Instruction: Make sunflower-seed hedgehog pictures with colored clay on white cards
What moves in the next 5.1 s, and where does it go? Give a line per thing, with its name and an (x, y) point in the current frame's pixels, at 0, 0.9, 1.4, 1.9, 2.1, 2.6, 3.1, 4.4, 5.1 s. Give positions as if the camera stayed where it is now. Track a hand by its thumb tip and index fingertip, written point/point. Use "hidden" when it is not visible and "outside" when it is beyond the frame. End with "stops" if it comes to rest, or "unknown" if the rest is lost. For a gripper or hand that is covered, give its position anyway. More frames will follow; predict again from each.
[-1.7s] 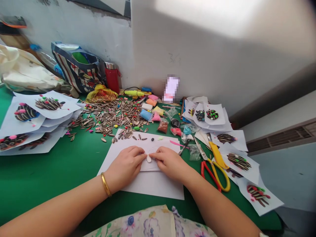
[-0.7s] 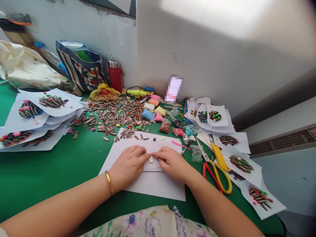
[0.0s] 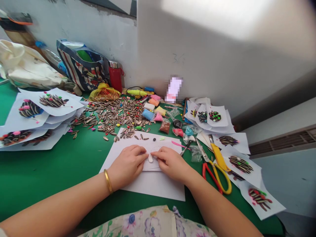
right hand: (159, 159)/(149, 155) (161, 164)/(149, 161) (161, 164)/(149, 161) (161, 164)/(149, 161) (162, 162)/(149, 159) (162, 168)/(151, 159) (159, 169)/(151, 157) (161, 166)/(149, 159) (162, 175)/(151, 163)

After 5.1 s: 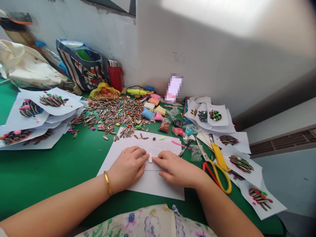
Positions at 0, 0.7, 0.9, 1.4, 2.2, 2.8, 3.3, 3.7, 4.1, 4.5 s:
left hand: (145, 162)/(151, 157) (145, 164)/(154, 157) (145, 162)/(152, 155) (151, 167)/(147, 159) (153, 163)/(146, 158) (149, 158)/(148, 155) (148, 159)/(147, 159) (147, 160)/(147, 159) stops
right hand: (162, 174)/(151, 162) (161, 179)/(149, 164) (162, 178)/(150, 163) (162, 174)/(152, 160) (162, 170)/(150, 162) (163, 168)/(149, 159) (162, 169)/(149, 162) (160, 163)/(149, 164) (160, 163)/(149, 164) (158, 165)/(147, 161)

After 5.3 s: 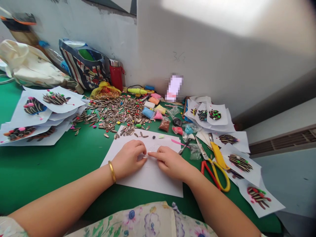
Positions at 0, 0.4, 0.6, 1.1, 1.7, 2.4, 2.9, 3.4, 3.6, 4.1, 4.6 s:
small bag of white clay: (188, 136) (188, 136) (188, 136) (188, 136) (188, 136) (188, 136) (188, 136) (186, 135) (186, 137) (163, 140) (161, 142)
black pen: (183, 148) (183, 148) (183, 148) (183, 148) (183, 148) (183, 148) (180, 149) (177, 149) (175, 147) (187, 143) (187, 143)
left hand: (145, 158)/(146, 156) (146, 155)/(147, 158) (145, 156)/(146, 158) (144, 157)/(145, 159) (144, 157)/(145, 159) (142, 151)/(146, 147) (141, 145)/(145, 141) (146, 144)/(145, 136) (149, 141)/(147, 130) (159, 142)/(158, 133) (156, 147)/(160, 139)
right hand: (159, 161)/(147, 155) (158, 161)/(146, 157) (159, 161)/(146, 157) (158, 162)/(145, 158) (158, 162)/(145, 158) (158, 163)/(145, 160) (174, 144)/(167, 138) (187, 138)/(186, 135) (189, 136)/(188, 137) (167, 143)/(164, 145) (165, 143)/(164, 145)

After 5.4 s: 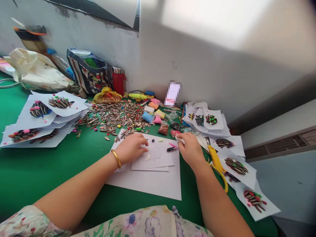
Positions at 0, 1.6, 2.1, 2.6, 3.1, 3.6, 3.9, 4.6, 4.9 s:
white clay piece: (147, 157) (157, 139) (153, 146) (154, 147) (162, 141) (160, 156) (159, 155) (158, 152) (158, 152)
white card with hedgehog outline: (153, 157) (156, 129) (149, 135) (152, 137) (159, 134) (154, 150) (159, 164) (156, 160) (156, 159)
pink clay sculpting tool: (173, 145) (173, 133) (174, 135) (175, 137) (176, 139) (166, 145) (161, 149) (164, 148) (160, 148)
left hand: (146, 149)/(147, 147) (146, 134)/(141, 137) (153, 145)/(156, 138) (156, 147)/(157, 141) (155, 162)/(166, 144) (138, 128)/(142, 125) (156, 160)/(156, 162) (157, 178)/(161, 159) (156, 173)/(158, 155)
right hand: (180, 141)/(177, 139) (180, 135)/(175, 134) (157, 144)/(155, 142) (164, 145)/(161, 145) (168, 141)/(167, 144) (166, 150)/(167, 155) (159, 150)/(158, 150) (167, 150)/(165, 151) (163, 149)/(160, 149)

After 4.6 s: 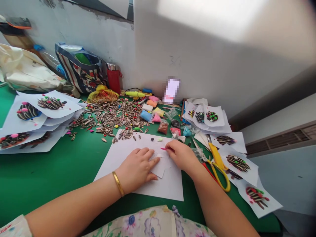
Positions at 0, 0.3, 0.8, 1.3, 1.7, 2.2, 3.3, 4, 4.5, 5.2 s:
pink clay sculpting tool: (164, 149) (160, 150) (158, 150) (159, 150) (161, 152) (159, 150) (161, 153) (160, 154) (160, 154) (163, 152)
left hand: (158, 179)/(161, 159) (157, 174)/(157, 155) (157, 176)/(157, 154) (157, 175)/(157, 154) (157, 174)/(157, 154) (157, 175)/(157, 154) (157, 174)/(157, 155) (154, 158)/(158, 153) stops

